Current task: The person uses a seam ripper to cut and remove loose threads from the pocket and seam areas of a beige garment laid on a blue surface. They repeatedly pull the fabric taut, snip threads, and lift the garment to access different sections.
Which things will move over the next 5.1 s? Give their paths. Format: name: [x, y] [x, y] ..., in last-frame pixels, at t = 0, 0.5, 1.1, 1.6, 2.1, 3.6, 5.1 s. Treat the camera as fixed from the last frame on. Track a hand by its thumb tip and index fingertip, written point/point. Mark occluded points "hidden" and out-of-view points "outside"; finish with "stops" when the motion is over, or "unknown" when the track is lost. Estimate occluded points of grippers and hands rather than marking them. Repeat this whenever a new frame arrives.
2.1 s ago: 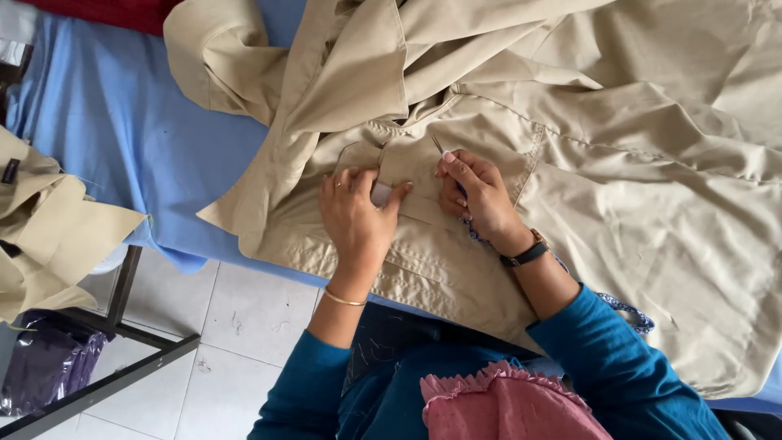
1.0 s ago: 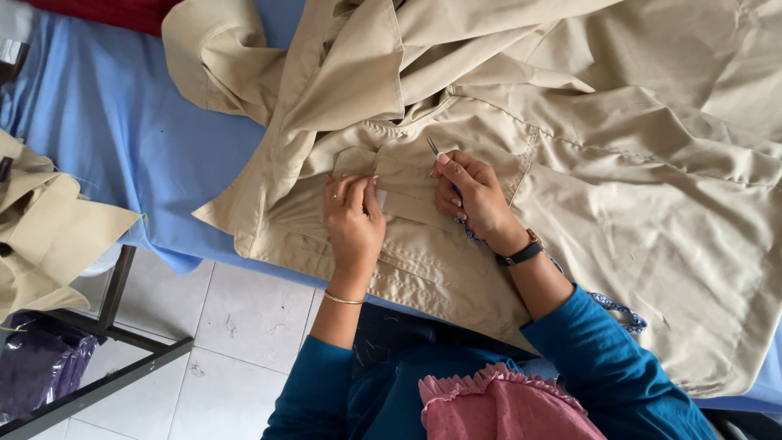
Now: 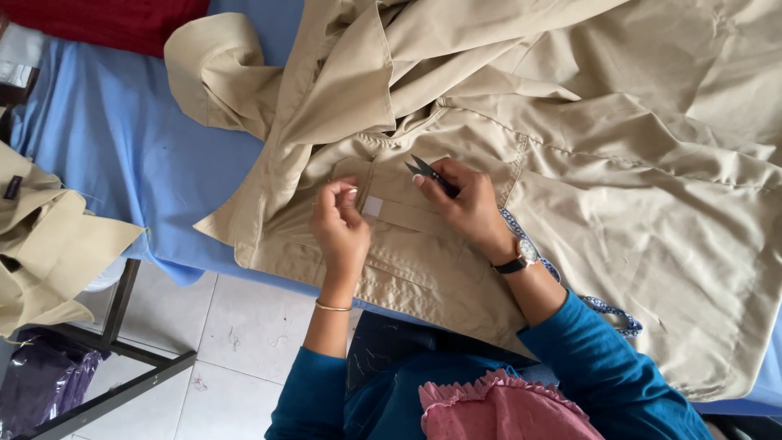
black thread snips with blue patterned cord: [435, 177] [400, 199] [400, 193] [405, 192] [432, 173] [394, 205] [395, 206]
left hand: [349, 190]/[351, 190] [334, 193]/[338, 184] [341, 196]/[343, 184] [373, 202]/[366, 180] [386, 197]/[376, 183] [367, 209]/[345, 171] [372, 210]/[348, 173]
right hand: [419, 178]/[424, 180] [390, 209]/[404, 191] [390, 203]/[403, 187] [394, 199]/[406, 183] [418, 176]/[434, 165] [390, 215]/[397, 198] [388, 212]/[396, 199]

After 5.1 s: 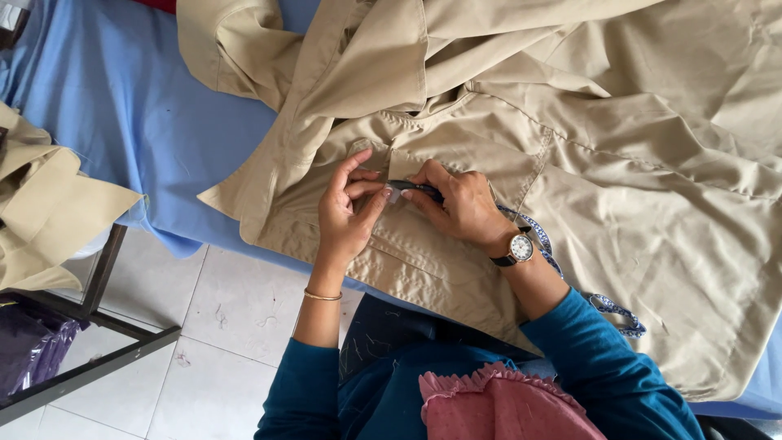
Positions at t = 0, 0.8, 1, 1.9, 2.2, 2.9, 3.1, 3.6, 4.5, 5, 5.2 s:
black thread snips with blue patterned cord: [415, 188] [453, 154] [452, 154] [448, 161] [400, 210] [420, 200] [428, 192] [465, 152] [413, 168] [373, 183] [374, 182]
left hand: [391, 192]/[368, 150] [414, 193]/[399, 162] [400, 178]/[396, 176] [339, 237]/[335, 218] [393, 228]/[359, 174] [370, 198]/[372, 201] [350, 192]/[354, 193] [366, 179]/[352, 157] [346, 171]/[347, 173] [334, 178]/[344, 180] [337, 180]/[346, 177]
right hand: [408, 194]/[417, 182] [454, 149]/[447, 153] [453, 150]/[450, 153] [444, 161]/[443, 151] [389, 221]/[375, 171] [419, 203]/[393, 183] [419, 197]/[400, 176] [444, 152]/[436, 146] [408, 172]/[409, 170] [366, 193]/[379, 184] [368, 195]/[378, 182]

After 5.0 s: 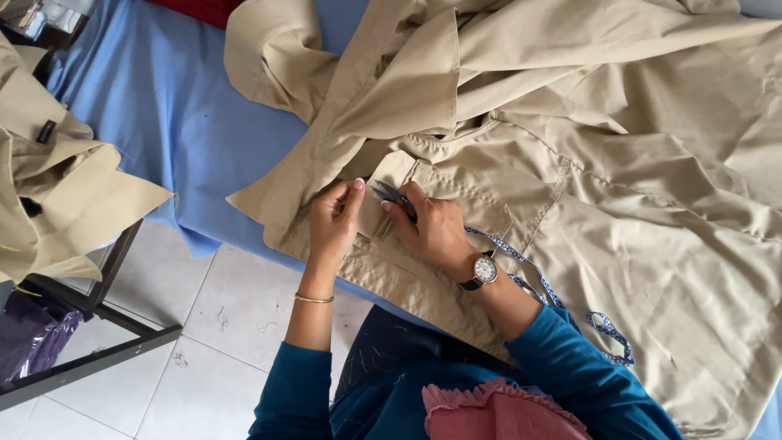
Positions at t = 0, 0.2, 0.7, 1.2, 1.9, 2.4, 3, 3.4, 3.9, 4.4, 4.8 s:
black thread snips with blue patterned cord: [396, 198] [396, 197] [406, 194] [408, 195] [406, 196] [402, 198] [404, 198] [427, 186] [460, 159] [474, 152] [475, 147]
left hand: [357, 190]/[366, 193] [361, 192]/[370, 190] [373, 199]/[373, 186] [379, 204]/[379, 195] [364, 198]/[372, 192] [367, 198]/[375, 197] [366, 198]/[374, 197] [387, 197]/[382, 184] [309, 199]/[322, 210] [414, 198]/[419, 172] [403, 173]/[403, 167]
right hand: [388, 207]/[401, 199] [390, 208]/[400, 197] [397, 204]/[405, 190] [390, 202]/[398, 190] [396, 204]/[407, 191] [391, 205]/[401, 193] [395, 203]/[404, 198] [421, 186]/[421, 201] [461, 148]/[453, 171] [465, 158]/[463, 168] [465, 152]/[464, 163]

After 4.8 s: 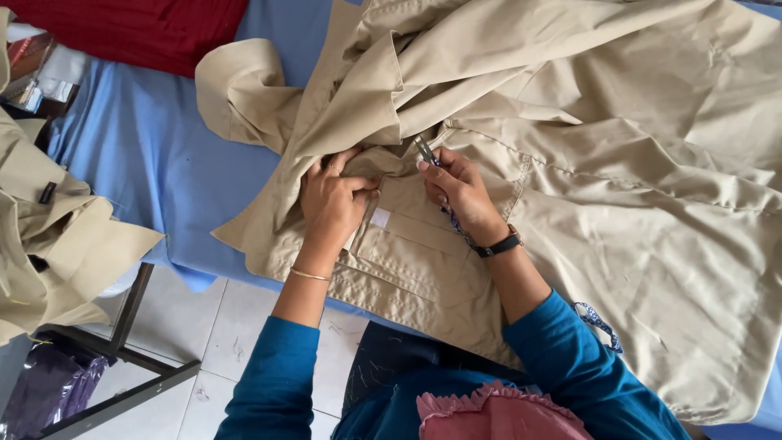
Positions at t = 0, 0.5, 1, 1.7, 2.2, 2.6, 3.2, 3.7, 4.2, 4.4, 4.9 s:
black thread snips with blue patterned cord: [430, 158] [432, 157] [413, 189] [410, 186] [418, 181] [422, 180] [423, 181] [420, 182] [412, 189] [404, 201] [394, 198]
left hand: [375, 190]/[375, 184] [378, 182]/[374, 183] [388, 208]/[373, 174] [374, 191]/[372, 169] [362, 184]/[370, 184] [391, 198]/[390, 179] [395, 202]/[390, 193] [385, 188]/[387, 194] [369, 187]/[373, 195] [369, 189]/[371, 197] [374, 193]/[372, 199]
right hand: [421, 163]/[423, 174] [421, 160]/[423, 171] [401, 196]/[402, 170] [393, 195]/[403, 175] [396, 190]/[398, 180] [393, 189]/[397, 180] [394, 189]/[397, 182] [391, 188]/[398, 180] [399, 203]/[409, 180] [404, 212]/[414, 207] [396, 212]/[408, 208]

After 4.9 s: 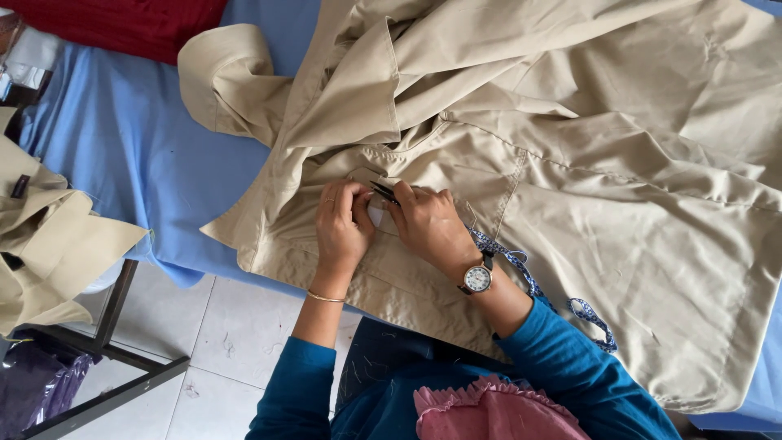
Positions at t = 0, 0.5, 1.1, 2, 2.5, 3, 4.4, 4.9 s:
left hand: [367, 187]/[365, 194] [365, 186]/[362, 193] [350, 186]/[351, 191] [369, 190]/[368, 193] stops

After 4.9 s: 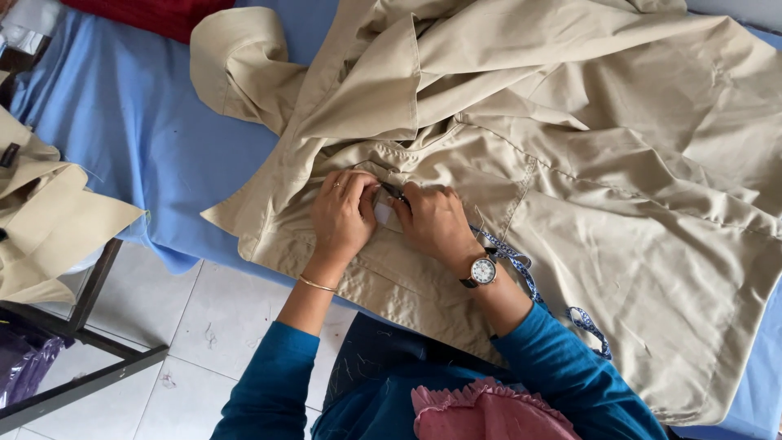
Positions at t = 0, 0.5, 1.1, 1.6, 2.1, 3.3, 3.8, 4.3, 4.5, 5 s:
black thread snips with blue patterned cord: [395, 192] [596, 145] [433, 197] [428, 187] [427, 185] [434, 181] [434, 183] [392, 235] [392, 231] [405, 213]
left hand: [377, 182]/[374, 187] [237, 284]/[259, 289] [332, 262]/[319, 245] [349, 218]/[348, 223] [335, 280]/[333, 307] [295, 284]/[299, 253] [373, 279]/[375, 253] [349, 282]/[336, 257] [357, 262]/[339, 240] [346, 260]/[342, 243]
right hand: [392, 201]/[411, 208] [606, 147]/[583, 140] [426, 210]/[422, 207] [417, 193]/[421, 206] [417, 192]/[421, 204] [425, 187]/[429, 200] [422, 188]/[427, 199] [380, 238]/[372, 214] [382, 236]/[373, 208] [409, 221]/[402, 190]

